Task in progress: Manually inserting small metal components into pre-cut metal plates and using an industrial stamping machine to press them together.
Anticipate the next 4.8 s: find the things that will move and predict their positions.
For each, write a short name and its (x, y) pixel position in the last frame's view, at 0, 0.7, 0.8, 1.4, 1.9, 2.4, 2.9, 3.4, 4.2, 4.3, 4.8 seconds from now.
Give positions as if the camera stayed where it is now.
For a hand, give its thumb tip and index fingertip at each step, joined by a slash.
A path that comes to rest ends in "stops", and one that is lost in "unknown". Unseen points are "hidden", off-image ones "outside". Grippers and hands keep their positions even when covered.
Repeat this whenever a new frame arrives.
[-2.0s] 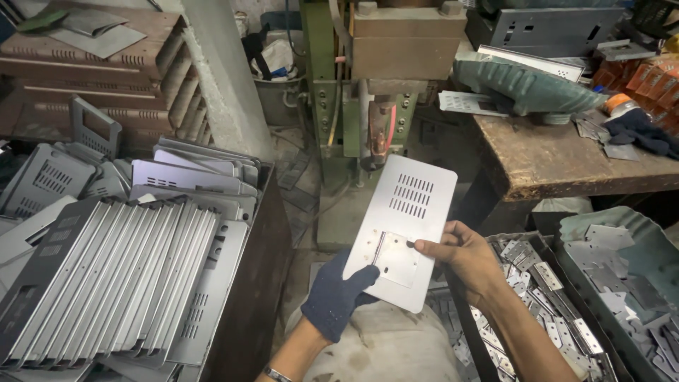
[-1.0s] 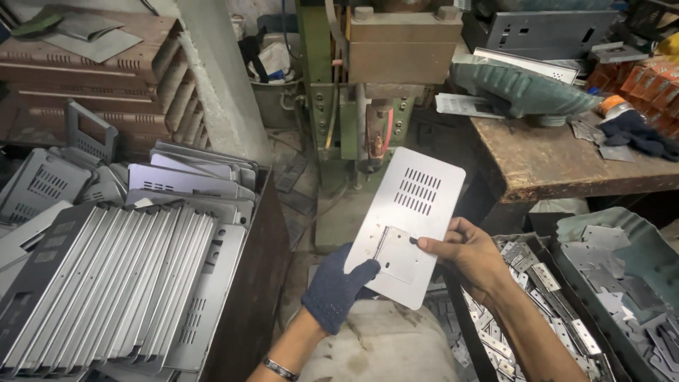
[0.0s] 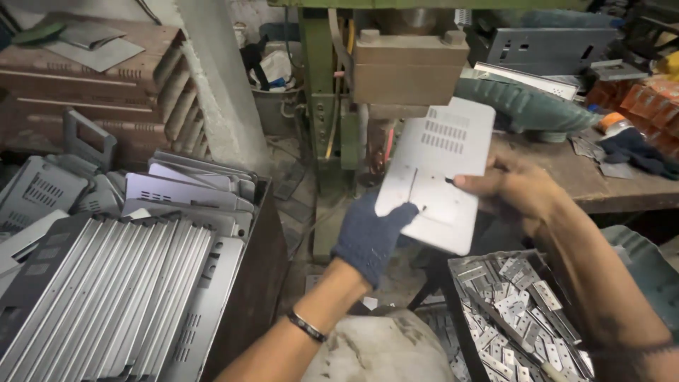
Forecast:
vented metal plate with hinged flap: (437, 175) (394, 163) (393, 165) (394, 150) (392, 153) (392, 161) (389, 163) (390, 144) (390, 157) (389, 157) (393, 138)
left hand: (413, 210)/(411, 204) (379, 175)/(377, 172) (377, 175)/(376, 172) (366, 164)/(372, 164) (366, 178)/(371, 164) (369, 169)/(374, 164) (365, 169)/(366, 161) (362, 157)/(367, 141) (362, 158)/(367, 153) (363, 159)/(371, 149) (360, 146)/(369, 137)
right hand: (461, 183)/(466, 170) (410, 148)/(412, 140) (410, 149)/(410, 139) (421, 131)/(425, 123) (419, 137)/(422, 128) (418, 139)/(419, 141) (418, 142)/(414, 135) (419, 121)/(417, 112) (415, 125)/(418, 121) (418, 125)/(416, 122) (425, 120)/(421, 113)

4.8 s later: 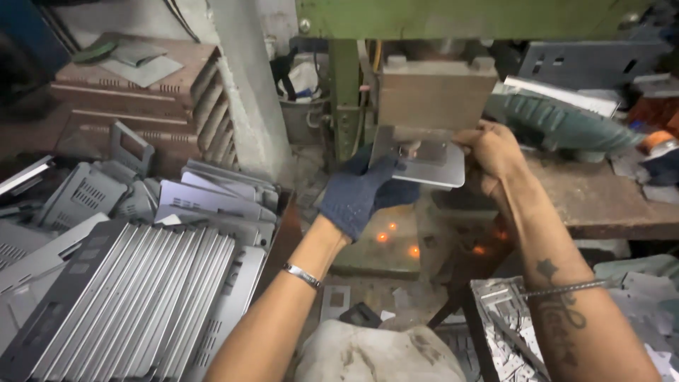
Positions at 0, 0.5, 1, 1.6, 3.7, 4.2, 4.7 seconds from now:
vented metal plate with hinged flap: (420, 154) (426, 187) (446, 223) (436, 236) hidden hidden hidden
vented metal plate with square window: (70, 286) (70, 286) (70, 286) (70, 286) (44, 256) (295, 226) (344, 252)
left hand: (387, 163)/(396, 153) (391, 227)/(395, 201) (400, 281)/(402, 238) (399, 296)/(412, 278) (86, 289)/(56, 277) (272, 222)/(281, 215) (322, 285)/(331, 267)
right hand: (453, 136)/(449, 129) (449, 189)/(450, 176) (468, 239)/(472, 222) (471, 248)/(465, 233) unknown

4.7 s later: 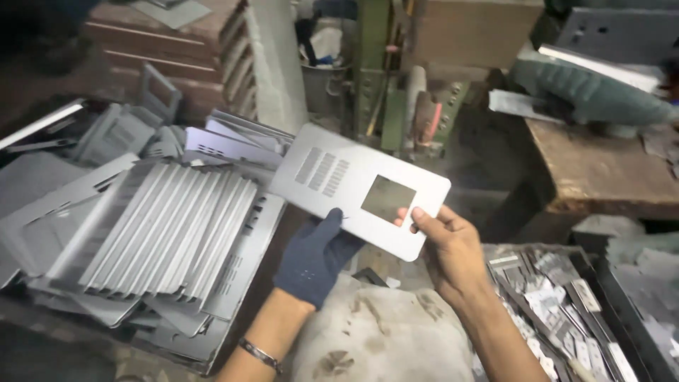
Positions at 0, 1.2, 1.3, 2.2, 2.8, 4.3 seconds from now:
vented metal plate with square window: (359, 191) (373, 216) (375, 213) (378, 215) (393, 216) (391, 209)
left hand: (335, 223)/(344, 208) (351, 245)/(353, 223) (354, 244)/(355, 220) (361, 243)/(364, 223) (385, 250)/(391, 235) (379, 238)/(385, 217)
right hand: (418, 211)/(409, 206) (550, 304)/(564, 302) (520, 305)/(537, 301) (507, 300)/(516, 296) (433, 242)/(437, 235) (446, 262)/(442, 251)

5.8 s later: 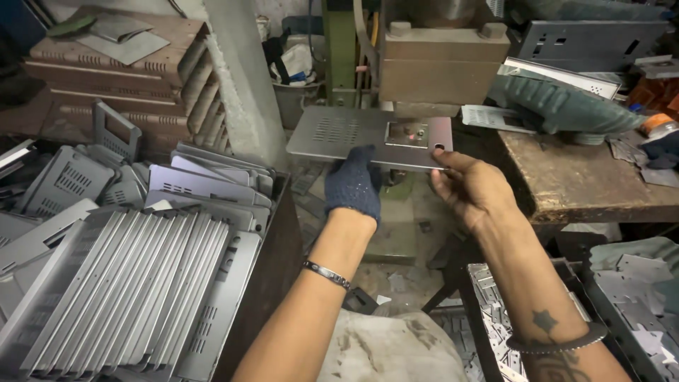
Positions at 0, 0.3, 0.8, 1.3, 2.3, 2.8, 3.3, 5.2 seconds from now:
vented metal plate with square window: (371, 138) (372, 139) (369, 137) (377, 134) (385, 137) (359, 133) (352, 134) (408, 287)
small metal hinge: (406, 142) (407, 143) (407, 149) (408, 141) (416, 146) (393, 143) hidden (391, 316)
left hand: (365, 147)/(365, 144) (366, 147)/(366, 143) (357, 149)/(355, 146) (336, 146)/(331, 136) (344, 149)/(341, 140) (322, 141)/(317, 129) (331, 139)/(329, 130) (371, 355)/(383, 335)
right hand: (442, 153)/(438, 153) (443, 152)/(440, 153) (444, 154)/(441, 155) (449, 152)/(448, 153) (456, 157)/(455, 158) (431, 151)/(430, 153) (454, 169)/(438, 180) (595, 277)/(596, 265)

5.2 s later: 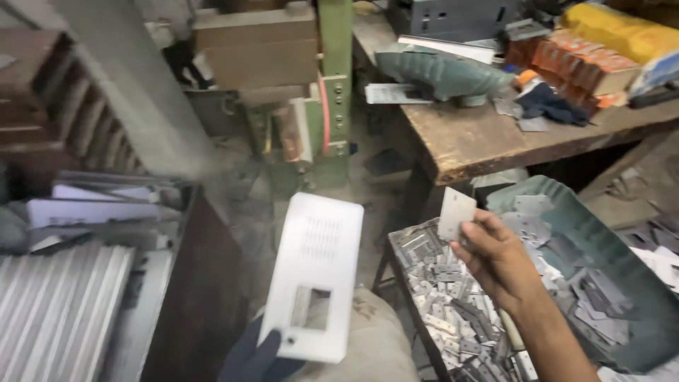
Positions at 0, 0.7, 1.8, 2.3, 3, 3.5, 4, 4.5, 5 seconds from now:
vented metal plate with square window: (314, 274) (347, 246) (348, 239) (345, 236) (342, 228) (338, 178) (298, 139) (304, 151) (299, 139)
small metal hinge: (300, 307) (326, 275) (324, 268) (321, 264) (319, 254) (317, 198) (282, 150) (281, 144) (279, 137)
small square metal flap: (456, 214) (349, 279) (347, 275) (344, 271) (342, 260) (342, 205) (306, 150) (312, 149) (306, 140)
left hand: (282, 350)/(296, 326) (309, 299)/(321, 280) (313, 294)/(316, 278) (312, 289)/(316, 278) (308, 279)/(311, 265) (309, 224)/(307, 213) (278, 167)/(267, 153) (282, 164)/(277, 157) (275, 155)/(269, 143)
right hand: (471, 227)/(471, 215) (375, 292)/(357, 289) (372, 255)/(375, 242) (369, 249)/(371, 239) (369, 240)/(371, 230) (371, 181)/(372, 175) (326, 128)/(335, 131) (327, 125)/(333, 122) (328, 114)/(328, 110)

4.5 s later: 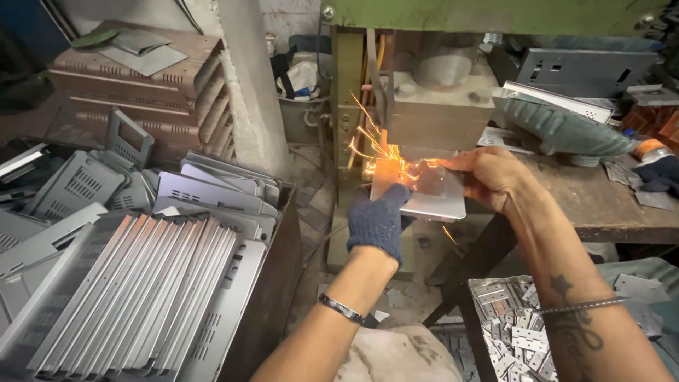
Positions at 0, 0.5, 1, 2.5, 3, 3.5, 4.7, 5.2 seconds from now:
vented metal plate with square window: (418, 178) (421, 167) (421, 166) (422, 168) (419, 175) (434, 181) hidden hidden
small metal hinge: (400, 167) (402, 162) (406, 164) (404, 162) (407, 175) (411, 189) hidden hidden
small square metal flap: (426, 178) (428, 169) (430, 172) (427, 166) (424, 172) (436, 199) hidden hidden
metal file with pale handle: (584, 368) (584, 368) (584, 368) (584, 368) (584, 368) (584, 368) (584, 368) (528, 307)
left hand: (402, 186)/(392, 179) (405, 178)/(395, 165) (403, 184)/(396, 167) (397, 180)/(399, 178) (394, 187)/(398, 183) (401, 221)/(403, 213) (349, 297)/(355, 291) (280, 279)/(271, 254)
right hand: (444, 159)/(449, 156) (450, 148)/(451, 145) (455, 147)/(454, 146) (453, 147)/(459, 149) (456, 153)/(454, 150) (460, 179)/(458, 177) unknown

